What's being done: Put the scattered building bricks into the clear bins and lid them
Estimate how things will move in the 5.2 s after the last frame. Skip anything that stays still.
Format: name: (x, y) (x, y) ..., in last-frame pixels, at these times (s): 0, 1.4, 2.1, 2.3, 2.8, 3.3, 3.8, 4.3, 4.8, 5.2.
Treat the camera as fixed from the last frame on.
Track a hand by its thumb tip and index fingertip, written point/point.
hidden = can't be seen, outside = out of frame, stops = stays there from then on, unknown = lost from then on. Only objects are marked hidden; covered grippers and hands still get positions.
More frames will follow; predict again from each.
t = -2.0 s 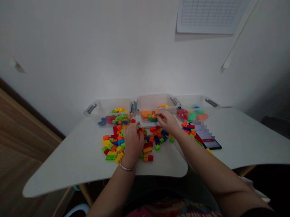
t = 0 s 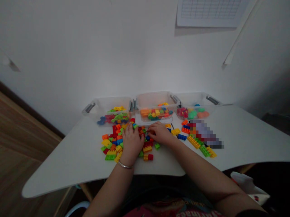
small dark toy piece: (148, 133) (172, 110) (189, 103) hidden hidden hidden hidden hidden hidden hidden
left hand: (142, 134)/(138, 128) (142, 134)/(138, 128) (141, 134)/(138, 128) (142, 134)/(139, 128) (141, 134)/(133, 123) (140, 132)/(134, 122) (131, 120)/(135, 119) (131, 126)/(134, 126) (131, 124)/(133, 126) (133, 118)/(134, 118)
right hand: (149, 134)/(147, 132) (171, 112)/(171, 108) (189, 105)/(189, 103) (189, 105)/(188, 106) (189, 104)/(187, 103) (159, 130)/(156, 128) (160, 132)/(157, 132) stops

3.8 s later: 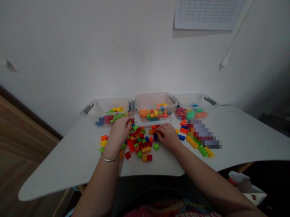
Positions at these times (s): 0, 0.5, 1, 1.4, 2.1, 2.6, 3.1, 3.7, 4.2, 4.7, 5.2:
light blue toy piece: hidden hidden hidden (135, 120) (155, 135) (157, 131) (174, 113) (187, 109) (181, 117) stops
left hand: (130, 121)/(134, 120) (130, 127)/(133, 127) (130, 125)/(132, 126) (132, 119)/(132, 119) (150, 136)/(152, 135) (131, 130)/(128, 127) (132, 131)/(129, 126) (133, 131)/(130, 127) (129, 131)/(130, 129) (130, 128)/(131, 127) (128, 126)/(129, 126)
right hand: (158, 133)/(155, 132) (159, 133)/(156, 133) (159, 133)/(156, 133) (159, 132)/(157, 132) (155, 138)/(152, 131) (157, 134)/(156, 128) (172, 117)/(172, 110) (190, 106)/(191, 107) (192, 106)/(190, 104) (162, 131)/(157, 130) (159, 135)/(155, 136)

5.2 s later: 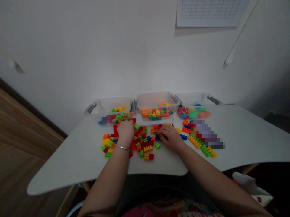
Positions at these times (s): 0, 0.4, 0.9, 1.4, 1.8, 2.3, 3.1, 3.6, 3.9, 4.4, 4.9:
small yellow toy piece: hidden hidden hidden hidden (141, 122) (157, 137) (174, 117) (193, 103) hidden hidden hidden
left hand: (130, 125)/(131, 125) (131, 124)/(130, 124) (131, 124)/(132, 124) (133, 124)/(133, 126) (139, 122)/(139, 123) (154, 135)/(154, 136) (148, 135)/(149, 131) stops
right hand: (161, 135)/(157, 135) (162, 134)/(157, 134) (161, 134)/(157, 135) (161, 135)/(157, 135) (162, 134)/(156, 133) (157, 140)/(154, 134) (172, 119)/(175, 117) (191, 103)/(193, 104) (193, 104)/(194, 106) (176, 112)/(173, 107) (167, 131)/(167, 126)

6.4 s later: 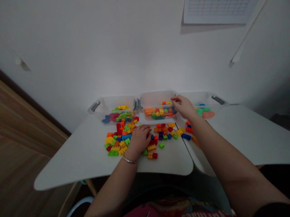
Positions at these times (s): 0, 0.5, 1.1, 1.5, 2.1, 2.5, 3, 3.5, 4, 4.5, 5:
yellow brick: (180, 131) (180, 131) (180, 131) (180, 129) (181, 111) (173, 90) (161, 102) stops
right hand: (173, 102)/(171, 100) (177, 120)/(175, 114) (180, 134)/(178, 126) (179, 132)/(177, 124) (179, 115)/(183, 109) (171, 94)/(174, 88) (166, 99)/(167, 92) (171, 98)/(171, 92) (162, 136)/(158, 135) (163, 140)/(157, 135) (164, 137)/(158, 134)

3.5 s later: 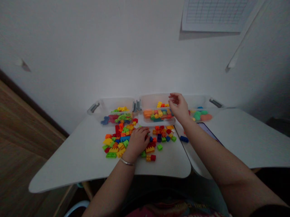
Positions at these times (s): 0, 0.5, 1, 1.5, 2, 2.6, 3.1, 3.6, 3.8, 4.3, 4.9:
purple brick: (159, 139) (159, 139) (159, 139) (159, 138) (167, 130) (170, 126) (182, 102) (160, 105) hidden hidden hidden
long dark blue brick: (184, 139) (184, 139) (184, 139) (184, 139) (184, 139) (184, 139) (184, 139) (184, 139) (184, 139) (184, 139) (178, 133)
right hand: (170, 101)/(170, 95) (160, 138)/(156, 137) (161, 142)/(156, 137) (162, 139)/(156, 136) (167, 133)/(163, 128) (171, 130)/(168, 125) (178, 106)/(181, 101) (160, 102)/(160, 100) (163, 100)/(163, 98) (179, 126)/(178, 124) (176, 136)/(174, 132)

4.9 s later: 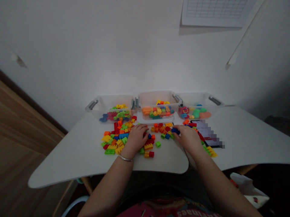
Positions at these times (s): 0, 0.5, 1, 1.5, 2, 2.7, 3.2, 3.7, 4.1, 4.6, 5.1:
long dark blue brick: (176, 131) (158, 134) stops
bunch of orange, red and blue bricks: (188, 124) (188, 124) (186, 125) (179, 124) (177, 122) (153, 128) stops
long yellow and green bricks: (196, 141) (196, 141) (196, 141) (196, 141) (196, 141) (196, 141) (182, 131) (184, 133) (180, 129) (183, 132) (182, 132)
green and yellow brick pair: (210, 151) (210, 151) (210, 151) (210, 151) (210, 151) (210, 151) (210, 151) (210, 151) (210, 151) (214, 153) (187, 135)
right hand: (174, 133)/(173, 129) (159, 136)/(155, 130) (182, 128)/(186, 120) (177, 126)/(180, 119) (174, 124)/(176, 117) (155, 132)/(153, 123) (176, 134)/(180, 126) (186, 136)/(193, 128) (177, 130)/(180, 121) (187, 138)/(196, 129) (184, 135)/(188, 125)

